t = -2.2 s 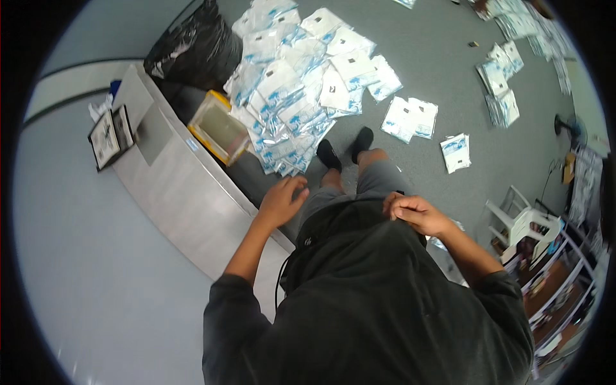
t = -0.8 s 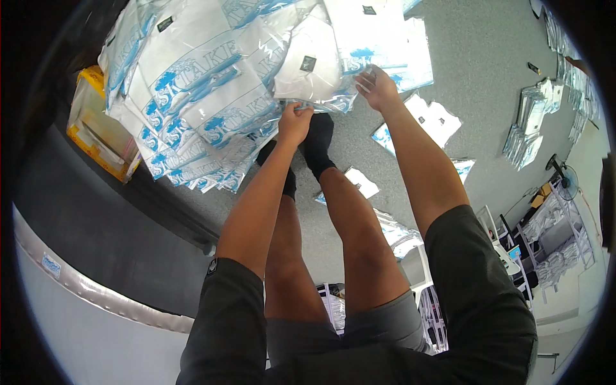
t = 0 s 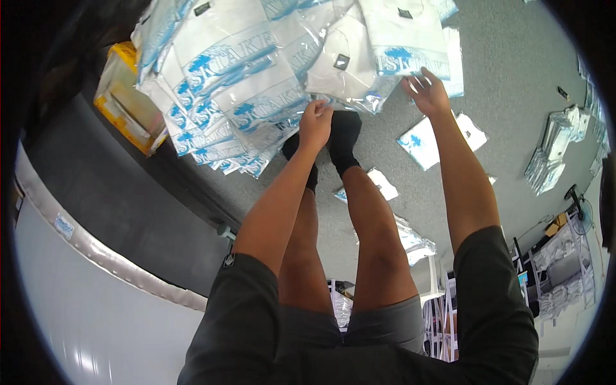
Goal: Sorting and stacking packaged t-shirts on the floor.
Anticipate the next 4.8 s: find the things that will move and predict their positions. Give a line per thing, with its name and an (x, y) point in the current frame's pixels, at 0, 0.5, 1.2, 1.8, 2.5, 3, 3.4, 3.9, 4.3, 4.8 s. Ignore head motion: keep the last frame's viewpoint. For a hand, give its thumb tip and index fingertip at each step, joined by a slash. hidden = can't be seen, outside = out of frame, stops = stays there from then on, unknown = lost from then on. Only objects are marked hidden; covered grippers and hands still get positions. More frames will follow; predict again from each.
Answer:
packaged white t-shirt with blue print: (406, 35) (409, 67) (393, 226) (378, 289) (381, 287) (386, 286) (389, 283) (403, 261) (401, 246) (405, 243)
packaged white t-shirt with blue print: (223, 35) (241, 35) (248, 89) (326, 215) (346, 252) (334, 264) (356, 281) (348, 273) (359, 275) (365, 274)
left hand: (327, 105)/(322, 102) (208, 74)/(204, 82) (216, 123)/(220, 107) (299, 222)/(295, 193) (327, 250)/(328, 230) (315, 266)/(316, 254) (334, 280)/(339, 267) (328, 276)/(331, 262) (336, 279)/(340, 265) (340, 280)/(345, 268)
right hand: (423, 71)/(420, 69) (418, 98)/(417, 95) (392, 236)/(390, 226) (371, 292)/(370, 285) (368, 289)/(370, 286) (377, 284)/(379, 278) (377, 279)/(379, 274) (392, 258)/(393, 254) (389, 244)/(387, 241) (370, 265)/(374, 256)

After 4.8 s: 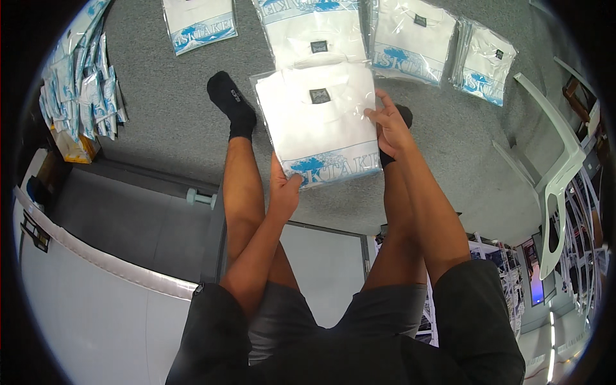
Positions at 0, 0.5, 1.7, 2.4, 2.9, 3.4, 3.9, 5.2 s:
packaged white t-shirt with blue print: (321, 123) (306, 128) (517, 124) (518, 117) (531, 101) (517, 84) (493, 55) (493, 55)
left hand: (299, 179)/(289, 144) (302, 171)/(292, 146) (450, 60)/(443, 56) (450, 82)/(437, 69) (509, 42)/(511, 29) (465, 71)/(472, 58) (310, 100)/(305, 92) (136, 108)/(148, 101)
right hand: (364, 112)/(367, 93) (364, 118)/(364, 102) (488, 125)/(484, 114) (500, 110)/(502, 101) (489, 105)/(486, 101) (458, 88)/(456, 86) (445, 107)/(452, 107) (88, 33)/(101, 22)

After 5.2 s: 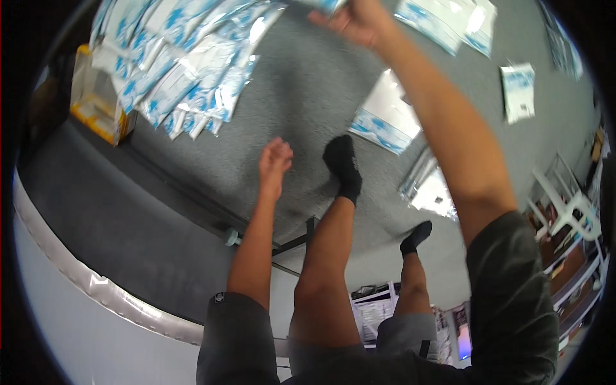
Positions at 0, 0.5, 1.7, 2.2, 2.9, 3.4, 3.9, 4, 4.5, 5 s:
packaged white t-shirt with blue print: (325, 5) (473, 245) (497, 229) (492, 223) stops
packaged white t-shirt with blue print: (433, 19) (433, 19) (433, 19) (433, 19) (433, 19) (429, 8) (533, 201) (550, 288) hidden outside
left hand: (279, 147)/(283, 141) (398, 190)/(398, 187) (509, 207)/(512, 206) (503, 200)/(508, 199) (336, 148)/(330, 140) (227, 123)/(224, 120) (496, 154)/(476, 108) (528, 280)/(541, 232) unknown
right hand: (329, 1)/(330, 0) (442, 263)/(439, 238) (477, 230)/(474, 228) (472, 225)/(467, 223) (459, 185)/(456, 182) (437, 33)/(438, 38) (509, 259)/(518, 199) (530, 295)/(542, 241) unknown

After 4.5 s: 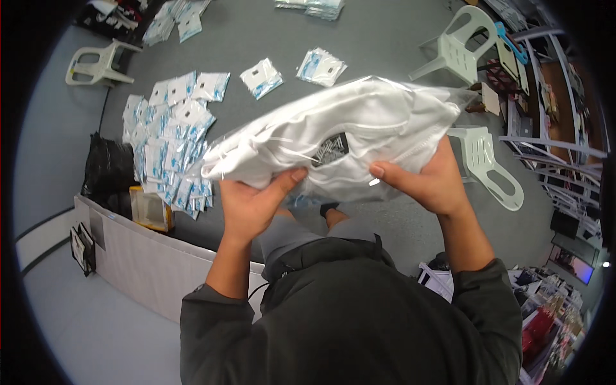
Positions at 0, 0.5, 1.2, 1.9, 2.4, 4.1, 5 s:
packaged white t-shirt with blue print: (332, 146) (398, 195) (362, 174) (361, 142) (362, 142) (359, 135) (359, 135)
packaged white t-shirt with blue print: (261, 78) (261, 78) (261, 78) (261, 78) (261, 78) (268, 147) (273, 150)
left hand: (301, 171)/(285, 141) (361, 198)/(358, 170) (352, 162)/(348, 153) (370, 149)/(378, 150) (371, 160)/(378, 150) (299, 168)/(299, 163) (289, 143)/(288, 137)
right hand: (375, 167)/(382, 113) (441, 245)/(449, 196) (377, 187)/(376, 187) (348, 153)/(346, 155) (362, 169)/(361, 175) (274, 137)/(269, 133) (224, 87)/(229, 88)

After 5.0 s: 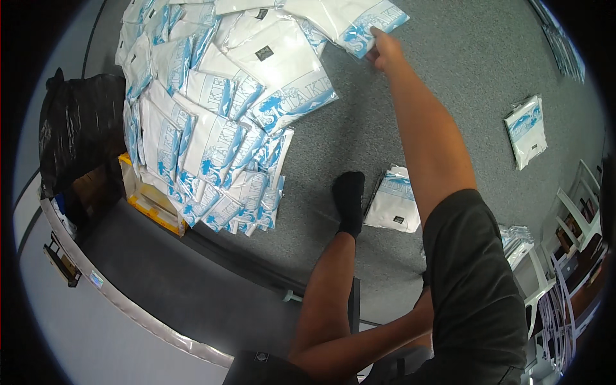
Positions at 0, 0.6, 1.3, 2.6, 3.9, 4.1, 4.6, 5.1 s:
packaged white t-shirt with blue print: (348, 17) (464, 177) (497, 291) (515, 257) (515, 251) stops
packaged white t-shirt with blue print: (282, 73) (282, 73) hidden hidden (282, 69) (303, 81) (456, 196) (476, 302)
left hand: (462, 304)/(465, 282) (444, 287)/(444, 274) (494, 277)/(495, 264) (462, 281)/(461, 275) (255, 104)/(254, 94) (290, 105)/(295, 103) (437, 201)/(434, 190) (473, 307)/(484, 286)
right hand: (374, 31)/(377, 35) (476, 213)/(470, 185) (484, 309)/(488, 296) (527, 245)/(533, 237) (381, 218)/(379, 211) (410, 234)/(408, 227) (449, 288)/(448, 283) (492, 300)/(493, 293)

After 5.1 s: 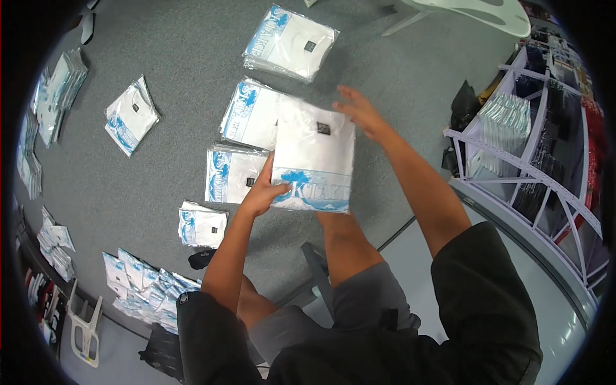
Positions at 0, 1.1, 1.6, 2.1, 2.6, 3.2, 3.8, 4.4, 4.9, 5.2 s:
packaged white t-shirt with blue print: (313, 157) (302, 73) (312, 47) (306, 36) (322, 22) (322, 22) (322, 22) (322, 22) (322, 22) hidden
packaged white t-shirt with blue print: hidden hidden hidden hidden (174, 306) (174, 307) (150, 277) (256, 132) (310, 134) (329, 147)
left hand: (289, 187)/(277, 150) (272, 72)/(265, 68) (333, 60)/(336, 59) (356, 98)/(356, 104) (213, 235)/(217, 236) (193, 309)/(197, 307) (197, 254)/(195, 243) (272, 158)/(271, 149) (310, 159)/(300, 150) (329, 163)/(321, 158)
right hand: (337, 107)/(342, 92) (340, 73)/(341, 65) (287, 20)/(275, 20) (266, 49)/(258, 40) (305, 204)/(302, 197) (215, 249)/(218, 244) (175, 192)/(186, 198) (318, 115)/(312, 109) (346, 126)/(343, 124) (364, 135)/(365, 133)

